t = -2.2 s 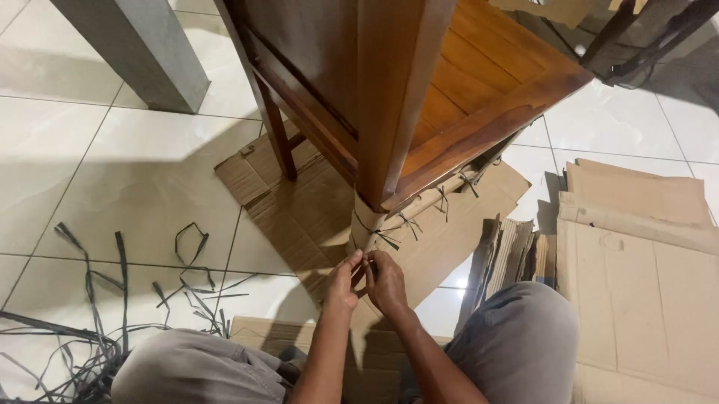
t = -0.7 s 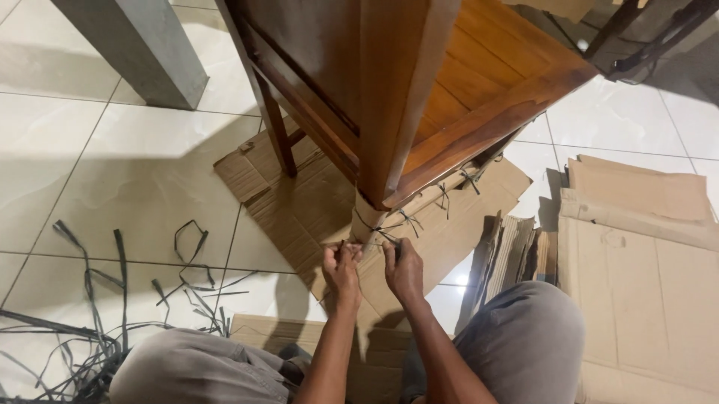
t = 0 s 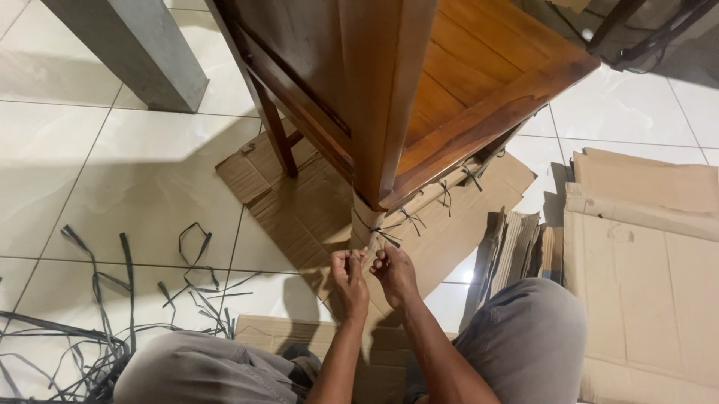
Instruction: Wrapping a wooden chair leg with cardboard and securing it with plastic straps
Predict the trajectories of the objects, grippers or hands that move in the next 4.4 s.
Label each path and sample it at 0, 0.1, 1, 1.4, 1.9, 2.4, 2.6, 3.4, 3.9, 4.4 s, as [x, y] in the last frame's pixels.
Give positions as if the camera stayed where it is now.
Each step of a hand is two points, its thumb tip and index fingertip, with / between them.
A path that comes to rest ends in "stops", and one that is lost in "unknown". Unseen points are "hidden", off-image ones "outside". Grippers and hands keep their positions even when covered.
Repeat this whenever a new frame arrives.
left hand: [354, 252]/[355, 254] [354, 253]/[355, 254] [346, 250]/[347, 250] [360, 258]/[360, 263] [370, 268]/[365, 277] [364, 259]/[363, 255] [363, 261]/[364, 257] [361, 266]/[365, 254] [356, 263]/[361, 258] [359, 260]/[360, 259]
right hand: [388, 246]/[386, 252] [389, 246]/[388, 252] [383, 247]/[387, 251] [372, 257]/[369, 256] [370, 257]/[365, 263] [368, 259]/[363, 264] [368, 259]/[364, 265] [368, 258]/[365, 261] [371, 258]/[367, 254] [371, 260]/[368, 255]

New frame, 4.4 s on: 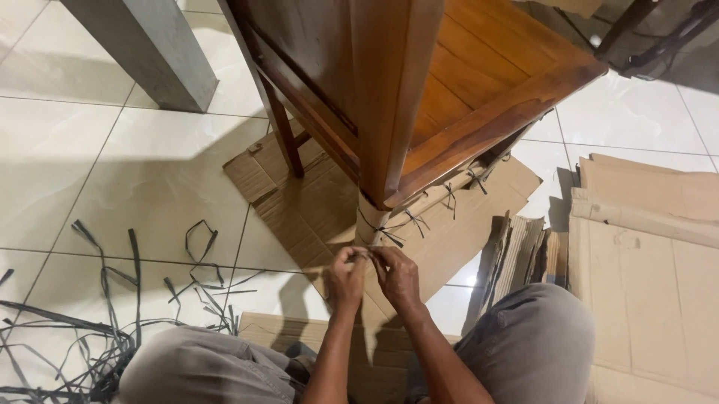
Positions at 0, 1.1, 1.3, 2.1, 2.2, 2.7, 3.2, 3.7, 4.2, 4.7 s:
left hand: [364, 257]/[365, 256] [365, 250]/[368, 255] [366, 250]/[368, 254] [365, 249]/[367, 254] [365, 249]/[367, 255] [364, 250]/[365, 253] [367, 256]/[368, 249] [366, 254]/[367, 252] [360, 245]/[358, 245] [357, 242]/[357, 242]
right hand: [375, 257]/[373, 252] [374, 256]/[374, 250] [375, 257]/[371, 253] [378, 259]/[372, 251] [378, 260]/[370, 252] [375, 259]/[371, 254] [373, 255]/[371, 252] [373, 257]/[372, 255] [389, 246]/[391, 240] [392, 249]/[398, 243]

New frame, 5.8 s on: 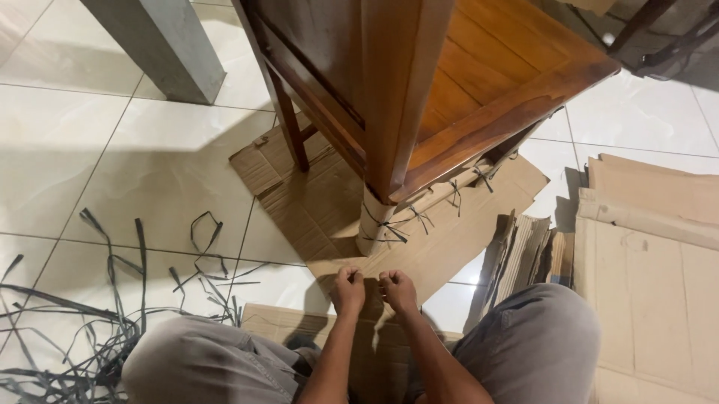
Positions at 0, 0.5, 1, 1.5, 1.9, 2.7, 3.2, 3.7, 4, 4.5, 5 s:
thin black plastic strap: hidden hidden hidden hidden [227, 326] [289, 281] [315, 272] [360, 273] [370, 267] [417, 265] [391, 253]
left hand: [360, 273]/[359, 271] [339, 290]/[339, 286] [301, 312]/[300, 308] [235, 332]/[236, 330] [223, 348]/[225, 351] [292, 285]/[288, 284] [287, 264]/[286, 267] [359, 271]/[359, 269] [365, 266]/[366, 263] [360, 236]/[358, 237] [379, 222]/[384, 232]
right hand: [381, 274]/[381, 278] [349, 289]/[351, 292] [314, 331]/[315, 321] [324, 327]/[322, 317] [321, 326]/[318, 316] [312, 282]/[310, 281] [344, 279]/[345, 286] [368, 274]/[369, 269] [379, 271]/[377, 277] [422, 272]/[414, 271] [397, 247]/[398, 248]

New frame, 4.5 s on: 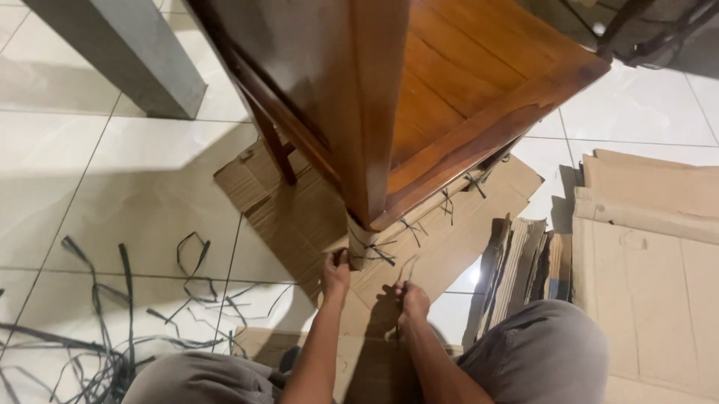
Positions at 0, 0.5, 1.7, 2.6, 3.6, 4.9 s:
thin black plastic strap: [406, 276] [378, 266] [373, 268] [370, 275] [360, 280] [358, 277]
left hand: [345, 250]/[344, 250] [363, 235]/[370, 243] [353, 255]/[356, 259] [354, 263]/[352, 261] [364, 276]/[361, 276] [357, 283]/[358, 279]
right hand: [411, 283]/[402, 283] [384, 259]/[385, 260] [386, 268]/[382, 269] [373, 277]/[373, 282] [359, 299]/[356, 293] [360, 283]/[359, 278]

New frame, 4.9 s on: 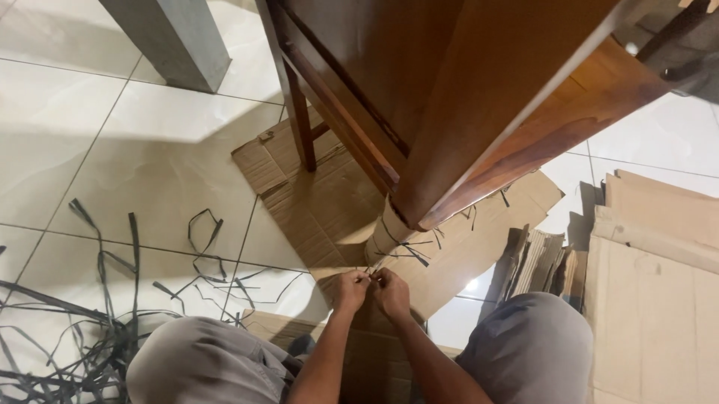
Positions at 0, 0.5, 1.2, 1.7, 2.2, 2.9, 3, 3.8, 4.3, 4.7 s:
left hand: [368, 281]/[369, 277] [368, 279]/[369, 279] [372, 263]/[365, 265] [375, 272]/[376, 267] [370, 277]/[369, 274] [358, 264]/[350, 256] [358, 262]/[351, 252] [377, 280]/[375, 278] [372, 282]/[372, 279] [369, 283]/[371, 276]
right hand: [374, 281]/[373, 276] [375, 283]/[373, 280] [376, 276]/[376, 279] [376, 274]/[377, 280] [385, 280]/[384, 278] [398, 284]/[398, 281] [400, 283]/[401, 280] [386, 291]/[387, 289] [378, 277]/[380, 279] [380, 279]/[379, 277]

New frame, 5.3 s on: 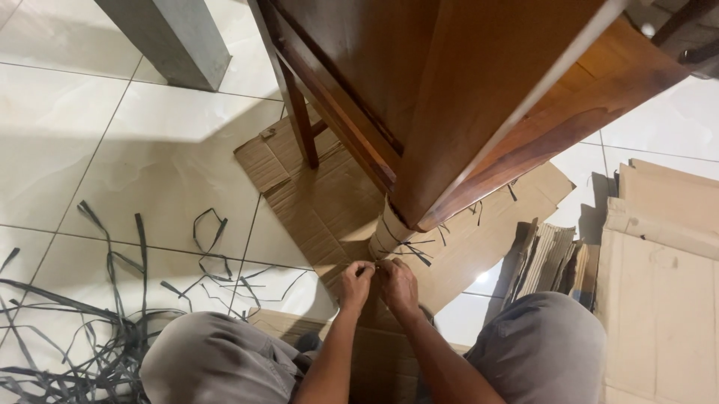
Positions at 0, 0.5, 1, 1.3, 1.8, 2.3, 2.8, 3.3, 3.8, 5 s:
left hand: [373, 268]/[373, 267] [376, 257]/[370, 257] [374, 259]/[367, 262] [376, 259]/[370, 262] [371, 261]/[364, 262] [371, 268]/[371, 263] [372, 266]/[373, 264] [369, 265]/[372, 264] [363, 256]/[364, 256] [369, 244]/[371, 238]
right hand: [379, 272]/[378, 268] [378, 268]/[380, 266] [381, 268]/[382, 265] [380, 269]/[385, 265] [379, 273]/[380, 268] [377, 273]/[380, 269] [379, 270]/[380, 267] [381, 271]/[381, 268] [389, 266]/[392, 262] [413, 262]/[412, 263]

